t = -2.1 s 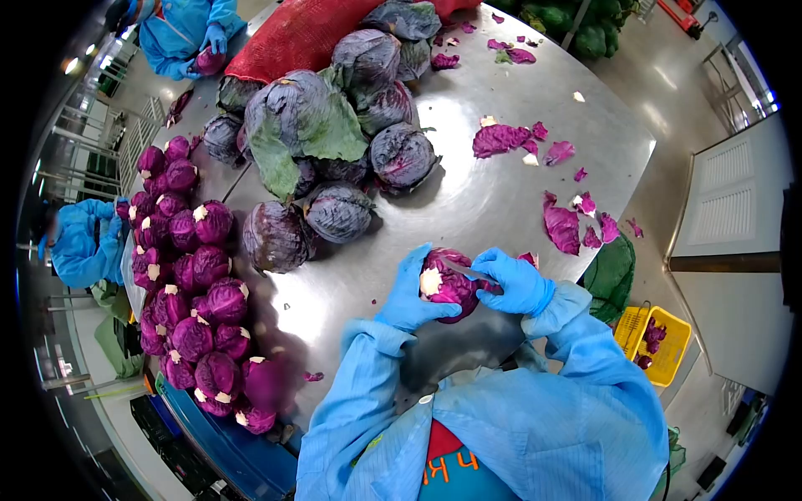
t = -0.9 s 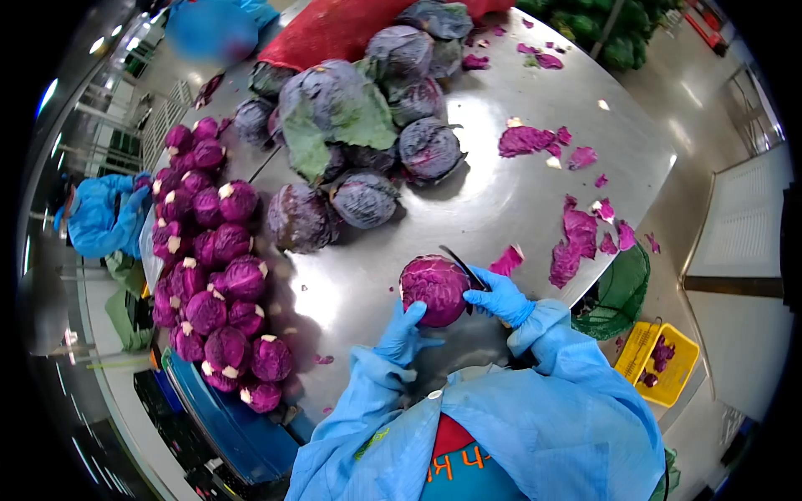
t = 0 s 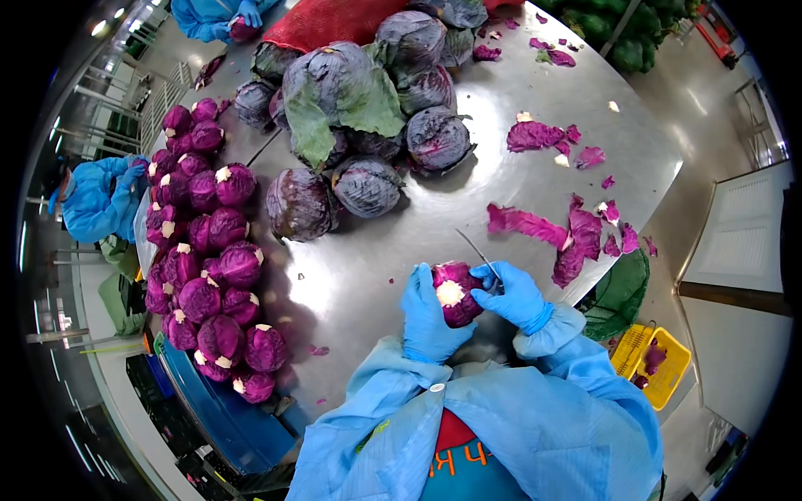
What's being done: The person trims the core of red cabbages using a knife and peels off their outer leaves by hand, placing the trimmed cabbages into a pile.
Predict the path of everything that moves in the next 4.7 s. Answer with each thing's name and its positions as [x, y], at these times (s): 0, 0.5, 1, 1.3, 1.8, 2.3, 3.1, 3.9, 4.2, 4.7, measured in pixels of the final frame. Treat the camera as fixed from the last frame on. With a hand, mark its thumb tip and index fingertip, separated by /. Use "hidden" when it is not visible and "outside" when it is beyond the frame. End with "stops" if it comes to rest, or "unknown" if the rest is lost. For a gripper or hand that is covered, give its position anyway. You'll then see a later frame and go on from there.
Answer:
peeled red cabbage: [454, 294] [449, 292] [451, 285] [455, 284] [453, 279] [460, 280] [475, 279] [437, 291] [443, 282] [440, 278]
knife with wooden handle: [486, 263] [465, 273] [470, 278] [469, 280] [454, 265] [470, 265] hidden hidden [465, 276] [490, 284]
long purple cabbage leaf strip: [526, 224] [526, 224] [526, 224] [526, 224] [526, 224] [526, 224] [526, 224] [554, 217] stops
left hand: [471, 323]/[422, 269] [477, 316]/[411, 273] [474, 311]/[424, 266] [470, 312]/[430, 260] [470, 308]/[428, 255] [477, 306]/[434, 252] [493, 304]/[470, 249] [452, 328]/[411, 264] [456, 316]/[415, 256] [460, 302]/[413, 251]
right hand: [472, 298]/[475, 274] [476, 300]/[471, 279] [476, 290]/[495, 290] [476, 287]/[491, 288] [462, 271]/[486, 278] [477, 276]/[492, 278] [489, 267]/[486, 255] [561, 241]/[564, 221] [461, 304]/[467, 279] [468, 293]/[479, 271]

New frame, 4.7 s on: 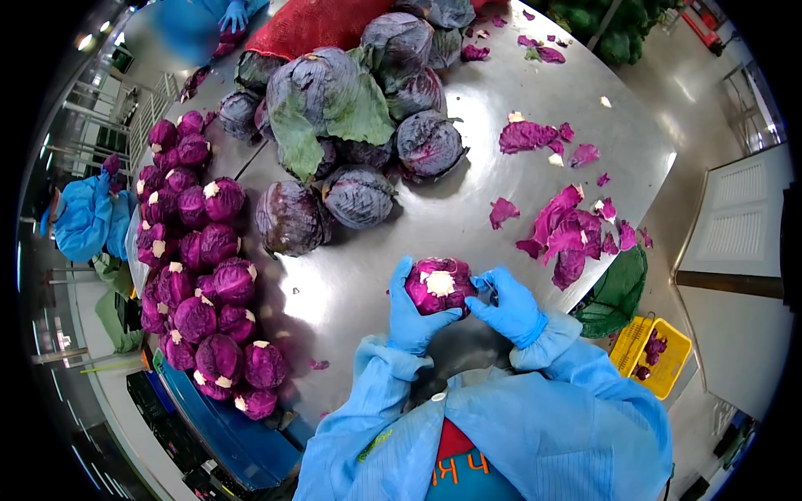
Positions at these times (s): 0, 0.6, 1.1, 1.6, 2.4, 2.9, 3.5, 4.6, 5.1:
peeled red cabbage: [439, 288] [466, 286] [447, 281] [439, 280] [449, 285] [441, 284] [433, 296] [410, 288] [440, 303]
knife with wooden handle: [490, 292] [506, 294] [483, 279] [458, 263] [489, 254] [502, 260] [473, 258] hidden [526, 225]
left hand: [460, 312]/[410, 262] [492, 306]/[434, 267] [467, 307]/[408, 267] [455, 299]/[403, 261] [468, 313]/[412, 266] [458, 311]/[404, 271] [461, 325]/[394, 286] [433, 309]/[379, 266] [462, 334]/[403, 283]
right hand: [468, 302]/[478, 279] [496, 297]/[497, 283] [548, 256]/[551, 245] [471, 278]/[459, 251] [465, 282]/[472, 265] [473, 289]/[478, 262] [459, 274]/[460, 264] [442, 267]/[446, 259] [523, 237]/[527, 211]

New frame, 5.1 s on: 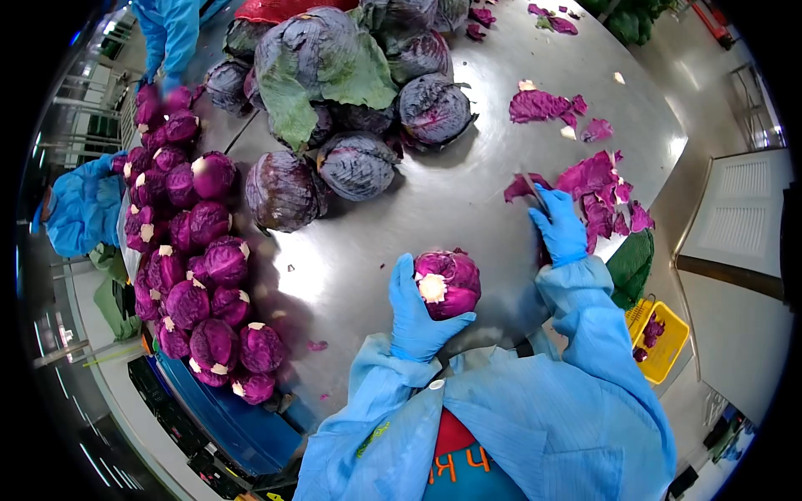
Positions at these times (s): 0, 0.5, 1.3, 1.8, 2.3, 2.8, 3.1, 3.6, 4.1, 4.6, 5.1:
peeled red cabbage: [446, 283] [454, 300] [460, 300] [453, 286] [464, 287] [469, 288] [468, 291] [432, 309] [439, 299] [441, 309] [425, 310]
knife with wooden handle: [538, 200] [473, 287] [471, 311] [553, 263] [500, 275] [510, 275] [494, 282] [474, 274] [464, 259] [487, 244] [459, 272]
left hand: [470, 317]/[406, 261] [461, 338]/[430, 270] [465, 331]/[458, 270] [468, 323]/[419, 254] [486, 317]/[434, 259] [490, 317]/[444, 260] [490, 310]/[445, 254] [439, 354]/[401, 287] [442, 310]/[402, 275] [447, 324]/[413, 281] [440, 320]/[391, 290]
right hand: [534, 213]/[540, 186] [478, 313]/[467, 284] [493, 314]/[485, 298] [539, 288]/[548, 284] [488, 296]/[495, 265] [493, 294]/[496, 289] [483, 326]/[477, 313] [455, 290]/[455, 276] [455, 277]/[459, 272] [473, 260]/[474, 249] [446, 298]/[453, 285]

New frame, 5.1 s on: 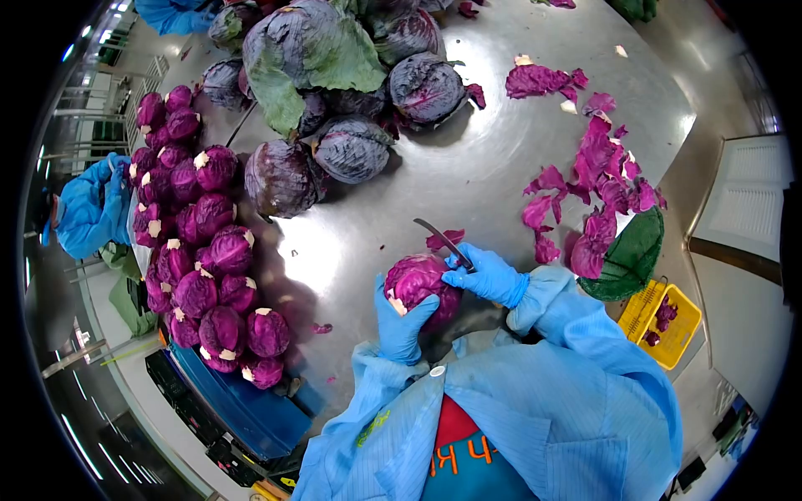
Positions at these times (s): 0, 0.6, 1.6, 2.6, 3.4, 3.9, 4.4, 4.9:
peeled red cabbage: [422, 291] [409, 293] [422, 293] [403, 291] [386, 273] [467, 266] [473, 258] [473, 254]
knife with wooden handle: [456, 252] [505, 171] [450, 265] [416, 291] [509, 213] [604, 258] [491, 262] [482, 251]
left hand: [436, 300]/[389, 271] [404, 297]/[395, 267] [439, 312]/[395, 268] [367, 296]/[405, 277] [367, 287]/[377, 261] [489, 299]/[451, 235] [490, 286]/[445, 226] [490, 282]/[446, 221]
right hand: [443, 278]/[451, 265] [495, 205]/[505, 176] [441, 292]/[437, 259] [431, 316]/[410, 281] [496, 224]/[493, 200] [623, 230]/[631, 221] [495, 278]/[509, 275] [492, 259]/[504, 267]

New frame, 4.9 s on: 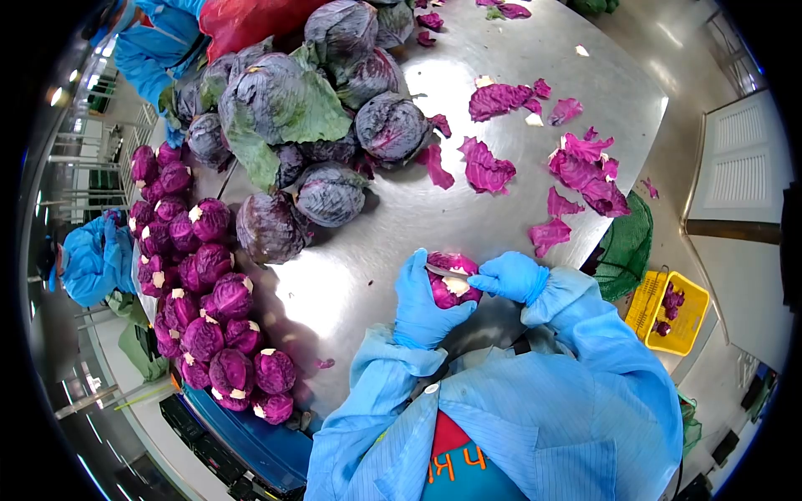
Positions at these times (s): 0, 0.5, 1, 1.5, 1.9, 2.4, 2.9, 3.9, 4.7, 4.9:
peeled red cabbage: [451, 281] [457, 279] [450, 285] [435, 289] [436, 284] [435, 283] [440, 283] [424, 289] [439, 311] [437, 314]
knife with wooden handle: [461, 277] [472, 248] [455, 229] [509, 231] [440, 280] [457, 243] [455, 267] [475, 261] [472, 267] [464, 272]
small rounded purple cabbage leaf: hidden hidden [453, 249] [512, 223] [480, 234] stops
left hand: [471, 305]/[422, 253] [478, 306]/[433, 250] [467, 312]/[425, 257] [448, 320]/[405, 264] [447, 313]/[413, 254] [444, 308]/[411, 251] [453, 302]/[415, 249] [434, 317]/[401, 257] [450, 343]/[417, 285] [447, 346]/[414, 291]
right hand: [470, 283]/[486, 289] [470, 265]/[487, 265] [465, 253]/[459, 237] [498, 244]/[502, 207] [453, 285]/[447, 272] [452, 287]/[453, 264] [466, 276]/[466, 264] [459, 284]/[462, 263] [461, 274]/[465, 270] [474, 256]/[481, 251]

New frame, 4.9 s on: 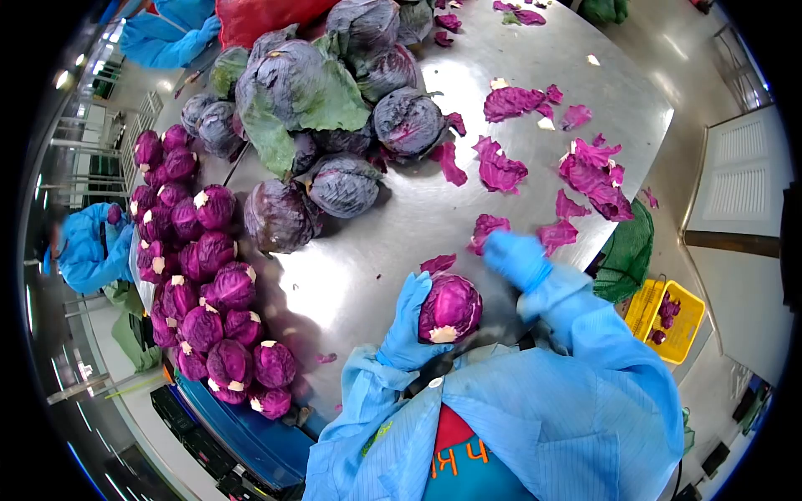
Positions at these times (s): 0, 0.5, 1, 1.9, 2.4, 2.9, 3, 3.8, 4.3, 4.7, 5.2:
peeled red cabbage: [449, 308] [435, 301] [443, 301] [421, 297] [427, 306] [421, 317] [419, 321] [448, 285] [449, 273] [454, 264] [450, 272]
knife with wooden handle: [476, 268] [455, 281] [457, 298] [459, 282] [530, 198] [448, 289] [440, 301] [474, 270] [468, 289] [467, 273] [479, 233]
left hand: [456, 341]/[427, 284] [440, 340]/[410, 275] [450, 339]/[421, 269] [429, 328]/[398, 280] [444, 333]/[395, 287] [413, 332]/[423, 319] [409, 327]/[425, 312] [470, 307]/[413, 261] [476, 294]/[412, 249] [482, 284]/[421, 243] [472, 294]/[416, 249]
right hand: [486, 253]/[492, 248] [464, 316]/[448, 286] [475, 319]/[471, 296] [443, 303]/[450, 282] [518, 202]/[525, 185] [439, 299]/[439, 277] [440, 311]/[439, 285] [485, 278]/[493, 290] [475, 301]/[495, 296] [474, 281]/[496, 283] [487, 236]/[494, 257]

